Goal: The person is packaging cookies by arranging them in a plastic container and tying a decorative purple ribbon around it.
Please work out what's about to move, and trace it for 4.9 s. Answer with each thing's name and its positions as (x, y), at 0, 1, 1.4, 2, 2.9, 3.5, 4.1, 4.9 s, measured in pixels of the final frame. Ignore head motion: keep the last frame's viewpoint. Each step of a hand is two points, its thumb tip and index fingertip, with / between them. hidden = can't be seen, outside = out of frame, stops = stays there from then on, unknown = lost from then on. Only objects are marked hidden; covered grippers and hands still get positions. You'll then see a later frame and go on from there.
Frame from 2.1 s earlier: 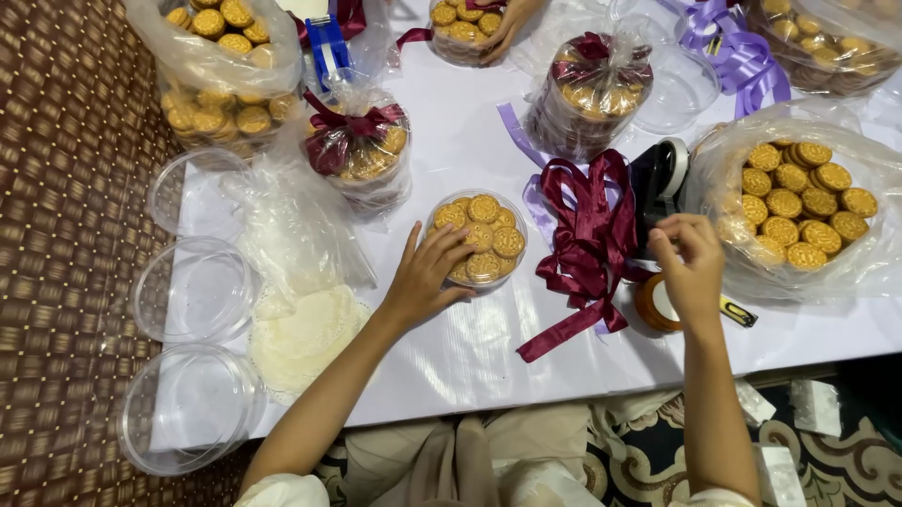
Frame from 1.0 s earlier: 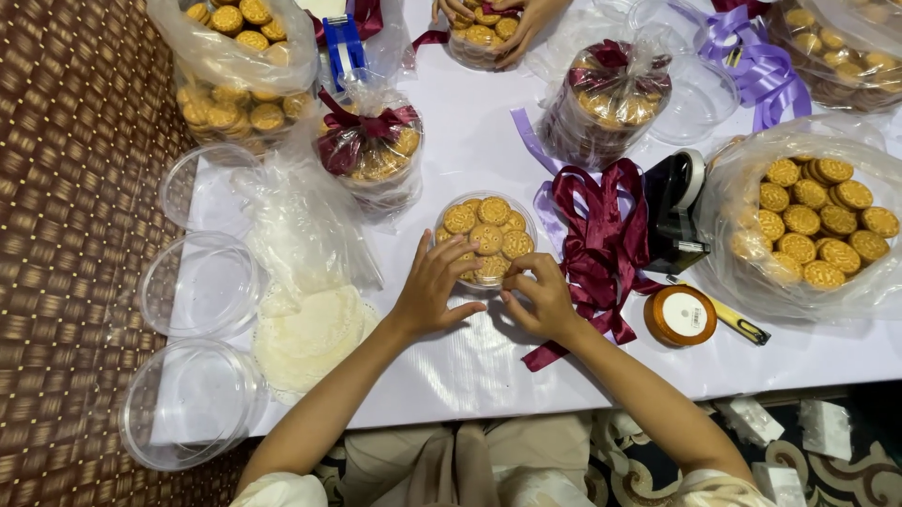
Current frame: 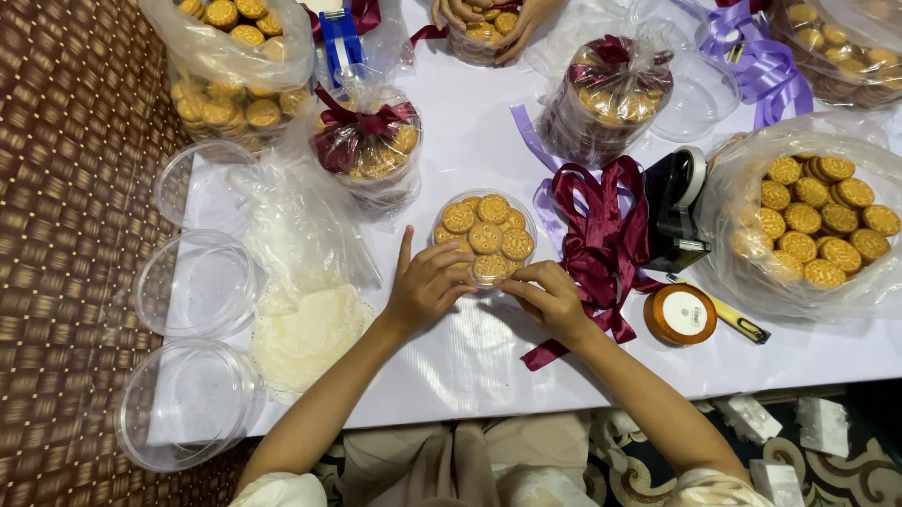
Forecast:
round clear plastic container of cookies: (483, 239) (484, 239) (485, 239) (484, 237) (474, 216) (475, 216) (455, 229) (485, 252)
left hand: (478, 287)/(468, 280) (477, 294)/(463, 292) (475, 288)/(461, 288) (474, 284)/(463, 287) (438, 266)/(445, 216) (469, 263)/(455, 220) (443, 247)/(401, 212) (487, 302)/(480, 251)
right hand: (508, 286)/(500, 286) (500, 291)/(511, 293) (503, 290)/(513, 293) (503, 286)/(525, 291) (536, 255)/(521, 213) (543, 253)/(522, 220) (512, 271)/(491, 262) (508, 304)/(502, 246)

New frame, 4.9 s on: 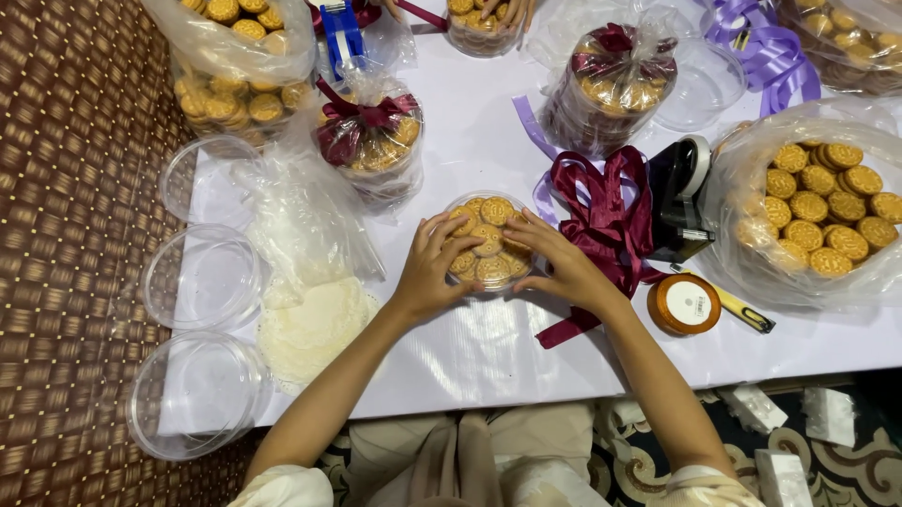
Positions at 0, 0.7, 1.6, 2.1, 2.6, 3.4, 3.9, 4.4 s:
left hand: (489, 292)/(482, 241) (485, 297)/(492, 248) (483, 297)/(491, 252) (482, 296)/(491, 252) (482, 295)/(488, 247) (484, 293)/(479, 237) (491, 287)/(487, 244) (484, 292)/(476, 267)
right hand: (510, 293)/(504, 236) (721, 212)/(711, 213) (702, 213)/(703, 225) (689, 251)/(692, 258) (699, 255)/(699, 259) (618, 230)/(620, 237) (513, 283)/(516, 281) (504, 286)/(508, 286)

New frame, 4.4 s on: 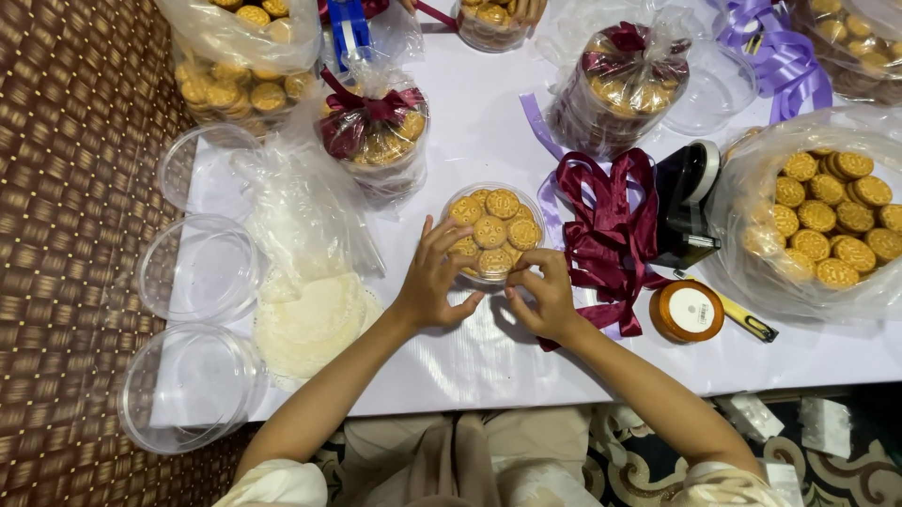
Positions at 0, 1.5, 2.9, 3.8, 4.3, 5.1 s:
left hand: (486, 294)/(478, 267) (477, 288)/(466, 286) (479, 281)/(464, 282) (477, 280)/(456, 283) (475, 279)/(457, 279) (488, 292)/(479, 269)
right hand: (506, 287)/(511, 287) (503, 290)/(492, 285) (499, 290)/(503, 295) (500, 285)/(502, 295) (501, 283)/(512, 282) (498, 281)/(510, 265)

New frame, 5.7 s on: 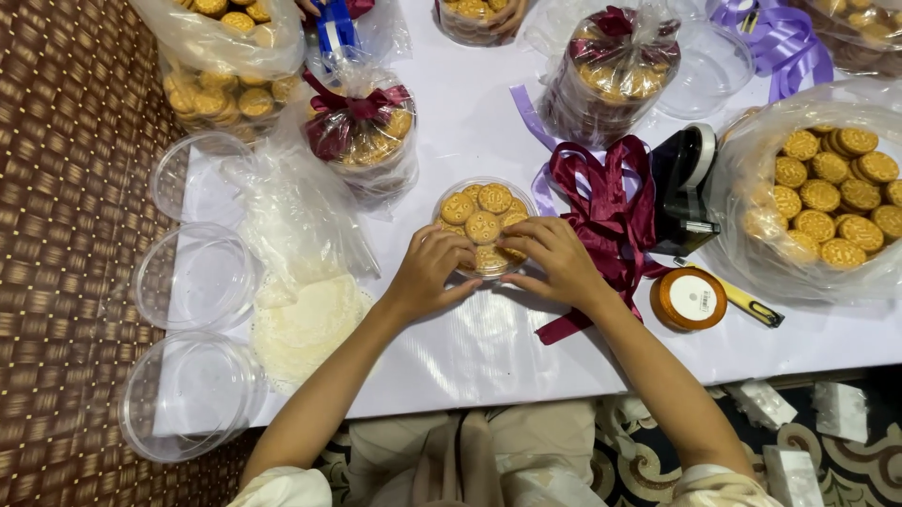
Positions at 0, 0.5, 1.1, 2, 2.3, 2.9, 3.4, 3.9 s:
strip of maroon satin ribbon: hidden hidden (569, 165) (663, 72) (493, 187) (490, 189) (479, 198) (468, 196)
left hand: (483, 281)/(472, 264) (474, 277)/(476, 255) (465, 283)/(477, 250) (484, 210)/(477, 202) (505, 220)/(494, 137) (441, 187)/(447, 185) (411, 200)/(412, 212) (359, 211)/(359, 217)
right hand: (498, 277)/(500, 243) (531, 250)/(537, 223) (546, 180)/(574, 168) (660, 75)/(644, 76) (500, 178)/(493, 193) (547, 224)/(540, 164) (552, 196)/(550, 196) (584, 187)/(574, 188)

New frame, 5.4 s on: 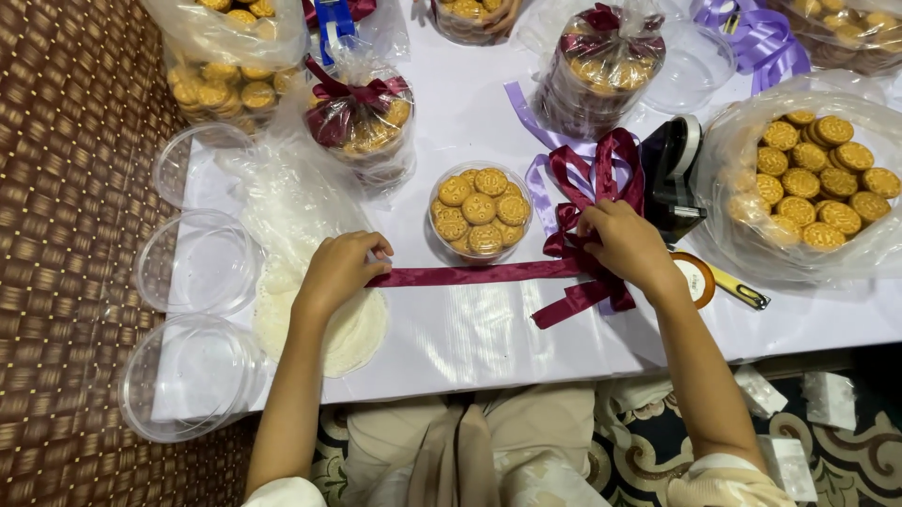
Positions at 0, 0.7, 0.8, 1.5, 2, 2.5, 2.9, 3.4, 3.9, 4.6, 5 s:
round clear plastic container of cookies: (479, 213) (479, 213) (480, 214) (493, 260) (481, 235) (476, 216) stops
strip of maroon satin ribbon: (479, 275) (397, 253) (397, 253) (397, 253) (397, 253) (397, 253) (425, 241) (423, 230) (420, 221) (423, 193) (496, 196)
left hand: (386, 271)/(389, 259) (442, 205)/(419, 189) (459, 211)/(428, 187) (475, 274)/(442, 234) (464, 249)/(433, 213) (412, 233)/(422, 211) (424, 252)/(427, 234) (410, 250)/(434, 228) (429, 251)/(425, 223) (439, 255)/(441, 220) (434, 224)/(416, 222)
right hand: (589, 253)/(586, 230) (511, 205)/(531, 178) (505, 210)/(525, 183) (522, 259)/(534, 228) (508, 231)/(518, 203) (567, 215)/(556, 201) (544, 251)/(541, 236) (552, 226)/(548, 232) (558, 218)/(565, 206) (566, 202)/(589, 186) (513, 233)/(537, 204)

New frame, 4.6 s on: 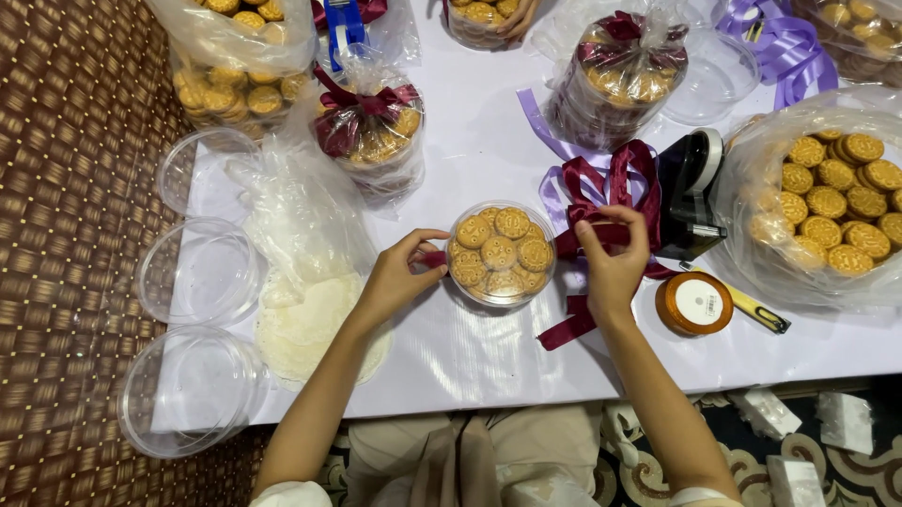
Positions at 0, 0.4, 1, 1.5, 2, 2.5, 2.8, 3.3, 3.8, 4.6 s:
strip of maroon satin ribbon: (435, 259) (517, 259) (483, 255) (461, 231) (487, 203) (499, 198) (495, 192) (478, 190) (470, 198) (472, 196)
left hand: (446, 273)/(449, 236) (442, 241)/(423, 238) (436, 242)/(431, 244) (453, 245)/(463, 242) (424, 226)/(422, 241) (462, 221)/(459, 238) (473, 230)/(472, 237) (473, 256)/(486, 237) (471, 267)/(488, 240) (477, 297)/(486, 246)
right hand: (580, 221)/(605, 206) (524, 252)/(550, 222) (515, 247)/(511, 233) (517, 237)/(508, 236) (528, 236)/(524, 231) (527, 237)/(520, 230) (527, 238)/(519, 231) (527, 238)/(517, 230) (523, 244)/(510, 232) (510, 254)/(490, 234)

